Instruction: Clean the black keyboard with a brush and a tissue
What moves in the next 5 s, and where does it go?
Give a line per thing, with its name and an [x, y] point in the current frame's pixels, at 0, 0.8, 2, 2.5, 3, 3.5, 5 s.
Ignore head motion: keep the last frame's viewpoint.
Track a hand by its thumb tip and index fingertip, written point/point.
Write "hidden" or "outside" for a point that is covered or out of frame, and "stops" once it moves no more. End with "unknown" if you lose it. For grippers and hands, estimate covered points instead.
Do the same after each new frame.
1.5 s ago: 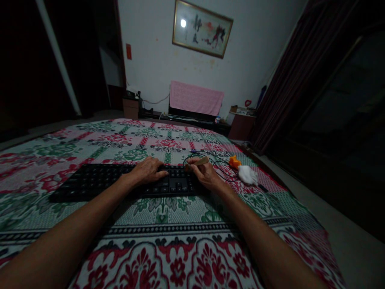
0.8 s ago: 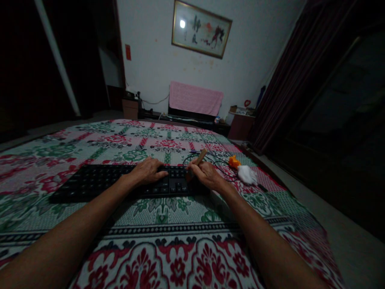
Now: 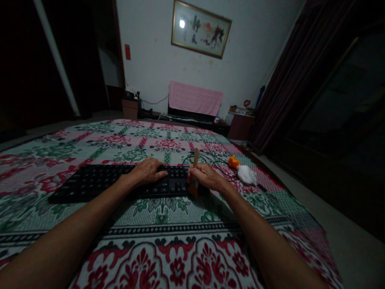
wooden-handled brush: [194, 173] [202, 168] [209, 174] [208, 175] [208, 161] [185, 158] [190, 160]
right hand: [192, 171]/[189, 180] [197, 174]/[193, 170] [210, 183]/[202, 183] [211, 186]/[206, 188] [201, 167]/[198, 164] [178, 161]/[176, 160] [184, 161]/[182, 166]

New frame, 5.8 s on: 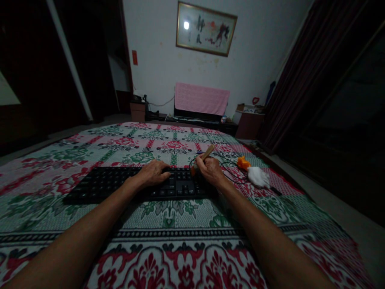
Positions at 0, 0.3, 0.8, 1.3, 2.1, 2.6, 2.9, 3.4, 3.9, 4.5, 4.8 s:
wooden-handled brush: [202, 159] [200, 163] [196, 162] [196, 162] [193, 164] [192, 163] [187, 166] [188, 165] [190, 166] [195, 166] [202, 163]
right hand: [198, 158]/[197, 167] [197, 161]/[198, 171] [191, 163]/[189, 169] [191, 163]/[190, 172] [188, 163]/[185, 167] [186, 162]/[183, 165] [180, 168]/[178, 168] [182, 168]/[178, 169] [183, 172]/[179, 173] [189, 174]/[186, 175] [194, 170]/[192, 173]

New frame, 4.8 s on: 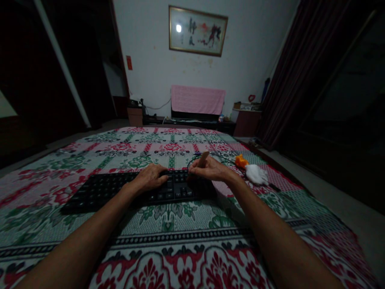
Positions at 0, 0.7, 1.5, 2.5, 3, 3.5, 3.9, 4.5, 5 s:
wooden-handled brush: [199, 164] [211, 164] [195, 162] [195, 169] [192, 169] [194, 174] [194, 178] [193, 177] [189, 181]
right hand: [190, 172]/[189, 174] [208, 171]/[211, 176] [189, 167]/[189, 169] [189, 176]/[189, 177] [186, 176]/[187, 177] [188, 177]/[188, 182] [191, 178]/[187, 184] [184, 180]/[183, 179] [183, 183]/[179, 187]

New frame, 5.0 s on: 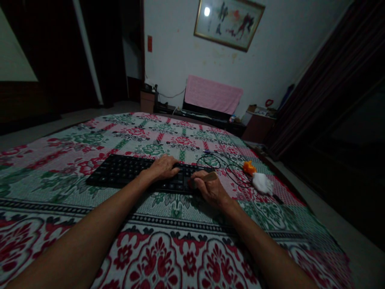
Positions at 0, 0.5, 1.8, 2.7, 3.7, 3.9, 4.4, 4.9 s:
wooden-handled brush: [202, 178] [203, 178] [212, 174] [217, 171] [206, 181] [212, 178] [216, 177] [219, 173]
right hand: [196, 179]/[191, 181] [198, 179]/[193, 180] [207, 172]/[202, 179] [211, 170]/[207, 178] [201, 187]/[197, 187] [205, 182]/[200, 181] [208, 182]/[203, 182] [209, 178]/[206, 178]

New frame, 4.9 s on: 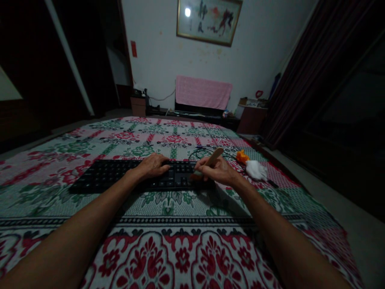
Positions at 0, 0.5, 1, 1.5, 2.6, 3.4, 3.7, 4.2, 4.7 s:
wooden-handled brush: [208, 164] [203, 164] [197, 162] [189, 168] [190, 168] [193, 148] [187, 149] [191, 151] [188, 153]
right hand: [198, 170]/[195, 171] [195, 166]/[195, 170] [189, 163]/[188, 167] [183, 171]/[185, 175] [183, 171]/[183, 173] [189, 149]/[185, 153] [184, 148]/[183, 154] [186, 151]/[183, 154] [183, 151]/[183, 155]

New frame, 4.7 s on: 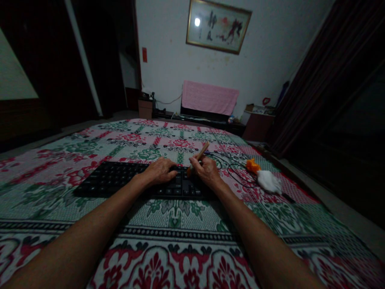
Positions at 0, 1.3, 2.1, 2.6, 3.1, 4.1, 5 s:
wooden-handled brush: [197, 159] [198, 162] [193, 164] [189, 169] [191, 166] [192, 159] [177, 157]
left hand: [176, 172]/[177, 169] [176, 172]/[177, 170] [176, 172]/[178, 169] [177, 172]/[177, 170] [177, 171]/[180, 166] [181, 169]/[182, 171] [180, 165]/[182, 165]
right hand: [192, 157]/[191, 161] [190, 159]/[189, 165] [184, 165]/[184, 169] [181, 168]/[186, 178] [184, 163]/[187, 174] [187, 155]/[185, 164] [194, 206]/[188, 166]

